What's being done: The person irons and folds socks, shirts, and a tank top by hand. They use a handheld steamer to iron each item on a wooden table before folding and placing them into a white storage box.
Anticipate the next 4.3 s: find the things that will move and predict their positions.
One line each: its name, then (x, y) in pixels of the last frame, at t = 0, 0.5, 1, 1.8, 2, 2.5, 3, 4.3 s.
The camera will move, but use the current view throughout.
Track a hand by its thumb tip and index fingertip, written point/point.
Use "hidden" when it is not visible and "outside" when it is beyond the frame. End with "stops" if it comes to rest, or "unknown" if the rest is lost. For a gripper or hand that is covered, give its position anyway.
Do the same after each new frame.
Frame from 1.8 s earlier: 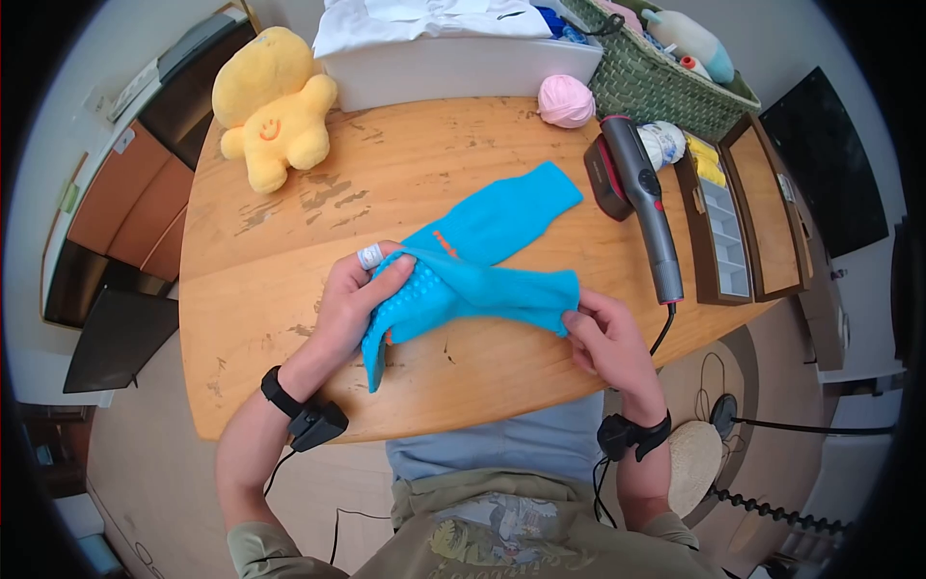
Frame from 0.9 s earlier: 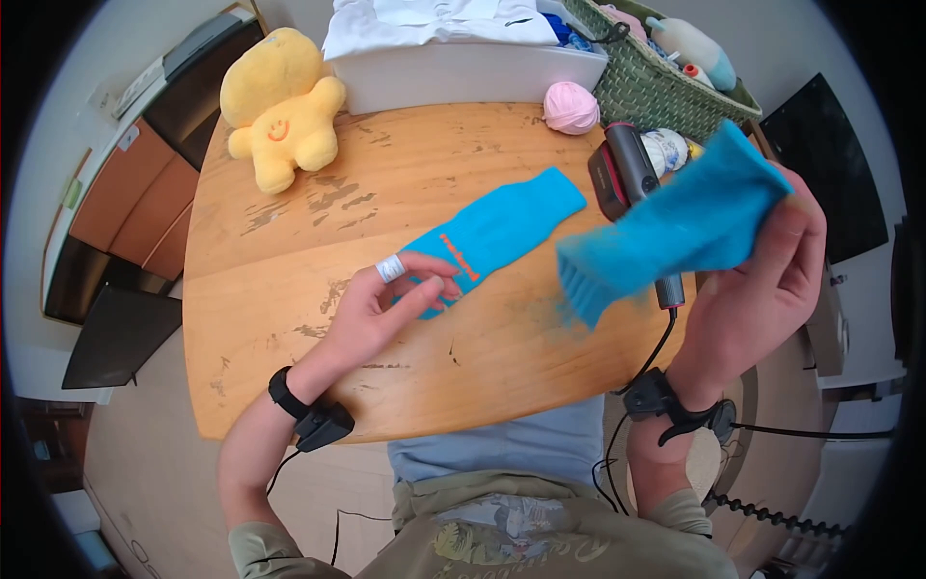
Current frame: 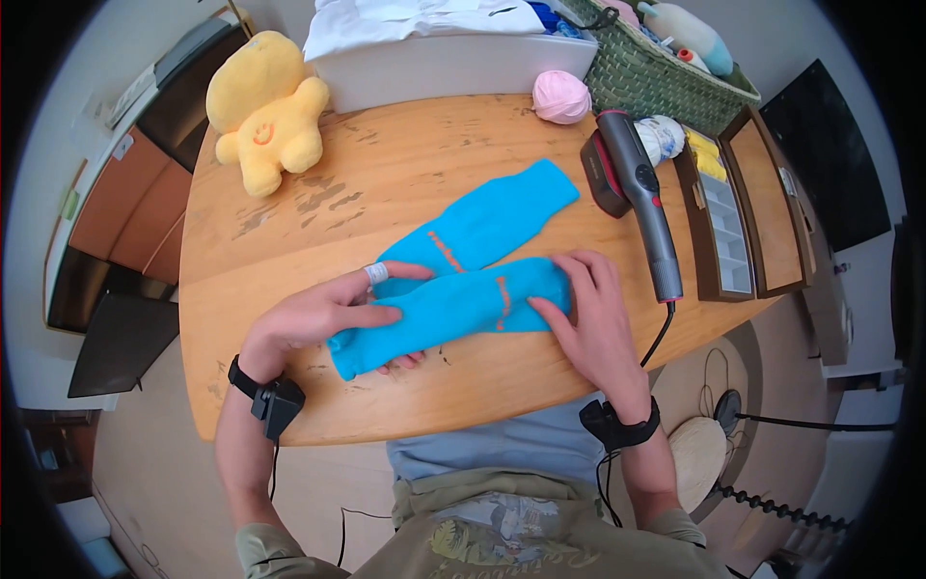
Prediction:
turquoise sock with orange lettering: (456, 307) (487, 323) (473, 320) (492, 319) stops
gray and pink handheld steamer: (634, 175) (634, 175) (634, 175) (634, 175) (634, 180) (633, 211) (441, 384) (591, 305)
left hand: (405, 319)/(430, 279) (402, 344)/(425, 319) (410, 341)/(421, 300) (402, 343)/(389, 321) (401, 353)/(371, 334) (395, 365)/(361, 330) (387, 371)/(350, 341) (387, 367)/(365, 334)
right hand: (543, 299)/(558, 264) (580, 285)/(590, 254) (483, 384)/(468, 322) (649, 204)/(658, 173) (642, 204)/(636, 178) (647, 227)/(639, 182) (460, 416)/(454, 344) (594, 360)/(598, 291)

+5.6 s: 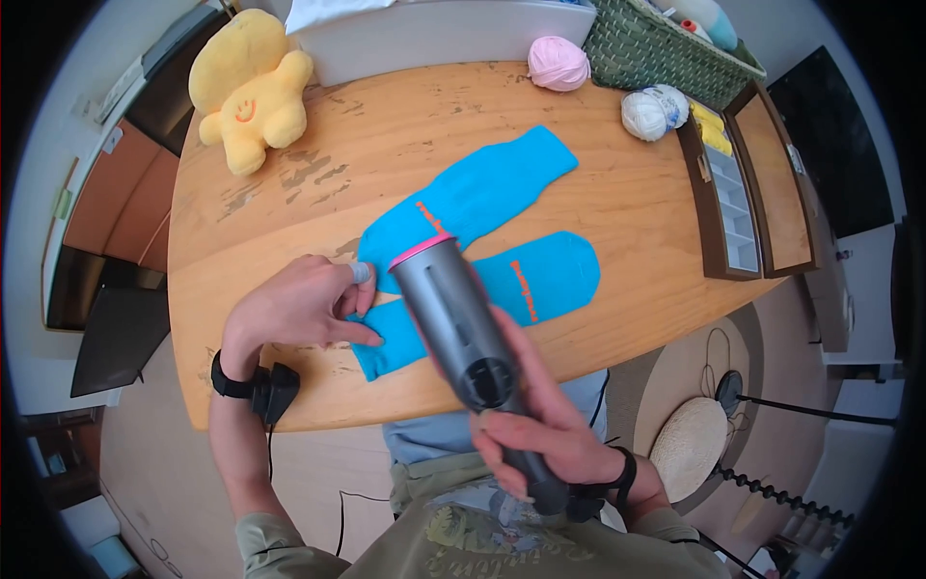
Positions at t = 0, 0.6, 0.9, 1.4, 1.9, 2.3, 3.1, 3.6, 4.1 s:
gray and pink handheld steamer: (472, 359) (469, 359) (559, 305) (612, 269) (621, 259) (478, 354) (445, 358) (526, 313) (618, 263)
right hand: (487, 423)/(489, 313) (483, 419)/(486, 317) (570, 357)/(574, 278) (626, 310)/(624, 251) (635, 296)/(629, 239) (504, 404)/(495, 307) (458, 418)/(458, 312) (537, 366)/(541, 276) (632, 303)/(630, 246)

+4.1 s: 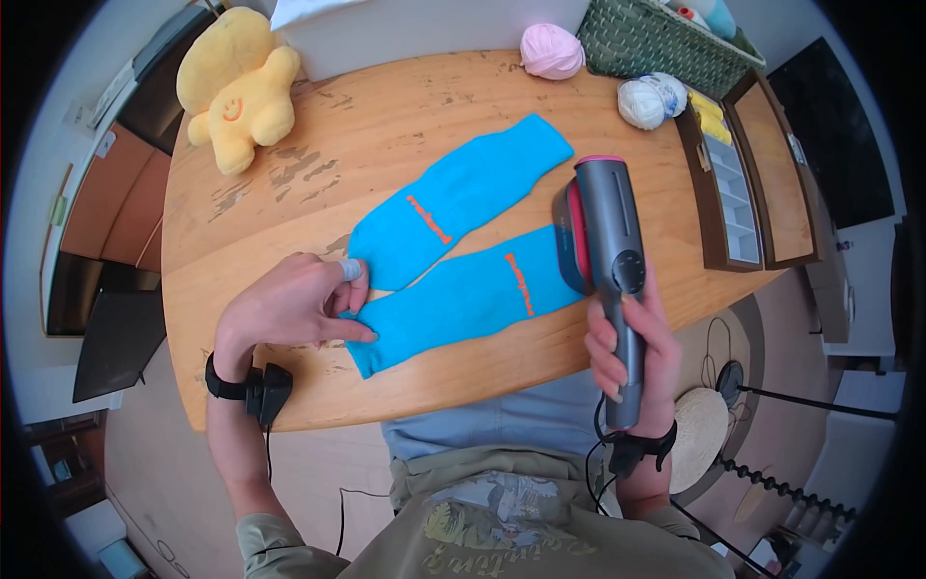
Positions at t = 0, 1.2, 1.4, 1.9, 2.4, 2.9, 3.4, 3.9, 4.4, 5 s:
turquoise sock with orange lettering: (470, 294) (470, 294) (467, 296) (429, 308) (430, 244) (480, 191) (476, 187) (461, 194) (461, 194) (480, 245)
gray and pink handheld steamer: (615, 256) (656, 146) stops
left hand: (372, 344)/(343, 309) (374, 323)/(373, 298) (371, 306)/(379, 283) (381, 297)/(374, 252) (325, 229)/(386, 199) (398, 305)/(414, 218) (374, 235)/(376, 198) (361, 243)/(367, 208) (362, 250)/(347, 235) (395, 325)/(390, 328)
right hand: (630, 298)/(627, 238) (672, 156)/(653, 135) (681, 163)/(685, 138) (413, 330)/(387, 245) (406, 223)/(419, 164) (555, 47)/(561, 53) (563, 119)/(570, 106) (545, 142)/(561, 121) (544, 143)/(559, 132) (512, 140)/(517, 121)

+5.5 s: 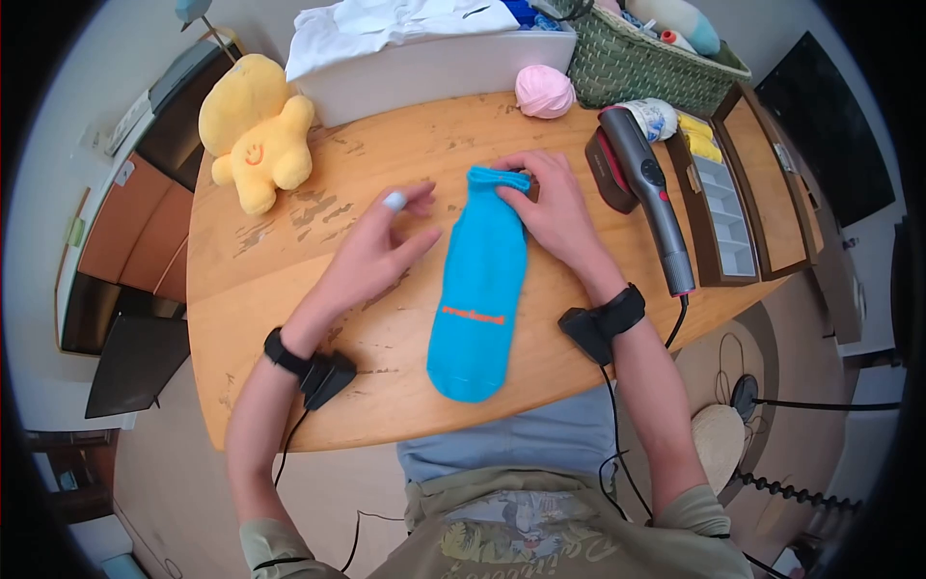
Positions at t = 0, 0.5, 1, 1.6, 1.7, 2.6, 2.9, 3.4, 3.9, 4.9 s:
turquoise sock with orange lettering: (482, 275) (482, 275) (482, 276) (484, 280) (484, 280) (488, 253) (487, 258) (487, 259) (487, 260) (490, 277)
left hand: (434, 230)/(429, 187) (476, 192)/(472, 176) (464, 194)/(468, 195) (479, 215)/(479, 204) (476, 219)/(474, 209) (464, 191)/(467, 172) (454, 206)/(464, 193) (471, 214)/(463, 192) (470, 218)/(464, 191) (477, 257)/(481, 240)
right hand: (505, 190)/(503, 171) (504, 199)/(507, 182) (505, 205)/(513, 199) (509, 219)/(511, 203) (510, 219)/(511, 203) (500, 198)/(500, 176) (504, 210)/(502, 189) (503, 218)/(504, 193) (503, 221)/(502, 192) (502, 253)/(503, 222)

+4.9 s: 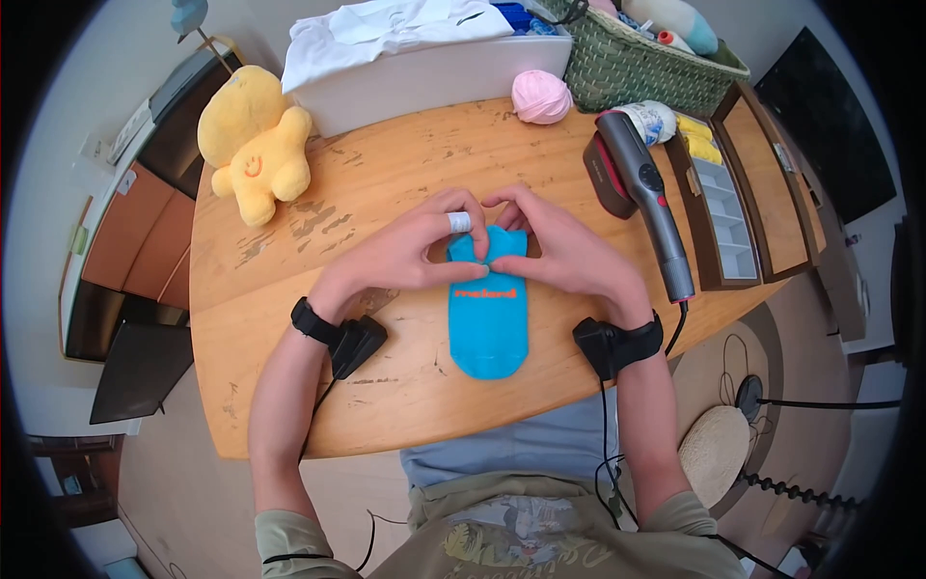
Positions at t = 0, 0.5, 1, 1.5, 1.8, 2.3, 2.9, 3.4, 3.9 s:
turquoise sock with orange lettering: (488, 287) (486, 298) (488, 306) (484, 318) (483, 321) (481, 334) (484, 360) (491, 371) (484, 345)
left hand: (474, 267)/(477, 250) (471, 270)/(473, 240) (473, 295)/(482, 256) (483, 315)/(477, 283) (481, 334)/(480, 309) (467, 355)/(479, 305) (481, 391)/(489, 332) (487, 390)/(500, 337) (488, 357)/(492, 311)
right hand: (498, 262)/(499, 231) (498, 285)/(505, 259) (502, 295)/(506, 260) (506, 319)/(507, 288) (510, 337)/(517, 327) (508, 362)/(511, 338) (509, 382)/(510, 359) (517, 395)/(517, 372) (524, 364)/(509, 322)

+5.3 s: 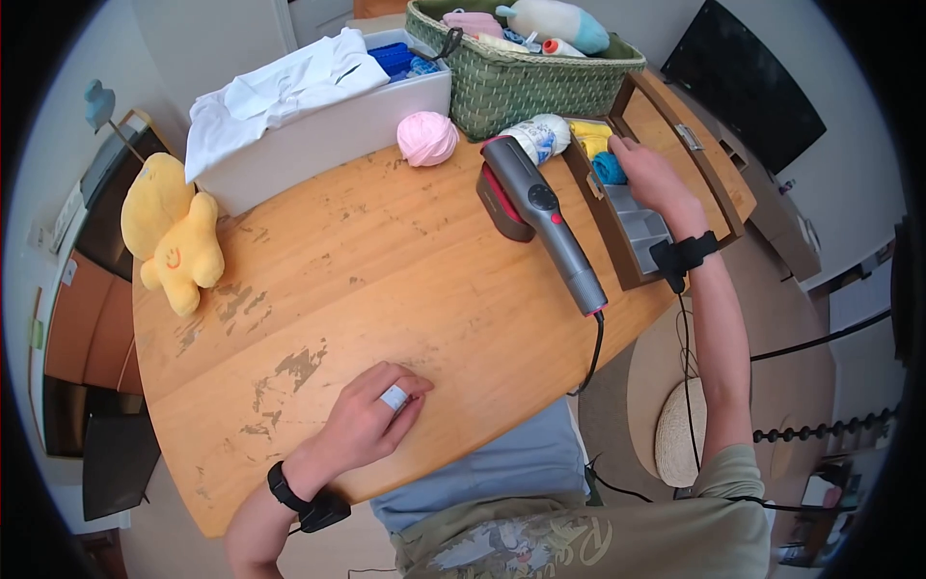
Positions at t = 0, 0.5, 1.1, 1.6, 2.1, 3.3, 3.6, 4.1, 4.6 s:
turquoise sock with orange lettering: (609, 168) (614, 164) (612, 165) (626, 147) (622, 159) (616, 168) stops
right hand: (639, 173)/(618, 150) (632, 175)/(621, 146) (619, 166)/(614, 150) (638, 153)/(627, 132) (640, 141)/(629, 144) (621, 173)/(618, 151) (630, 192)/(610, 153) (628, 179)/(609, 156) (629, 183)/(606, 156)

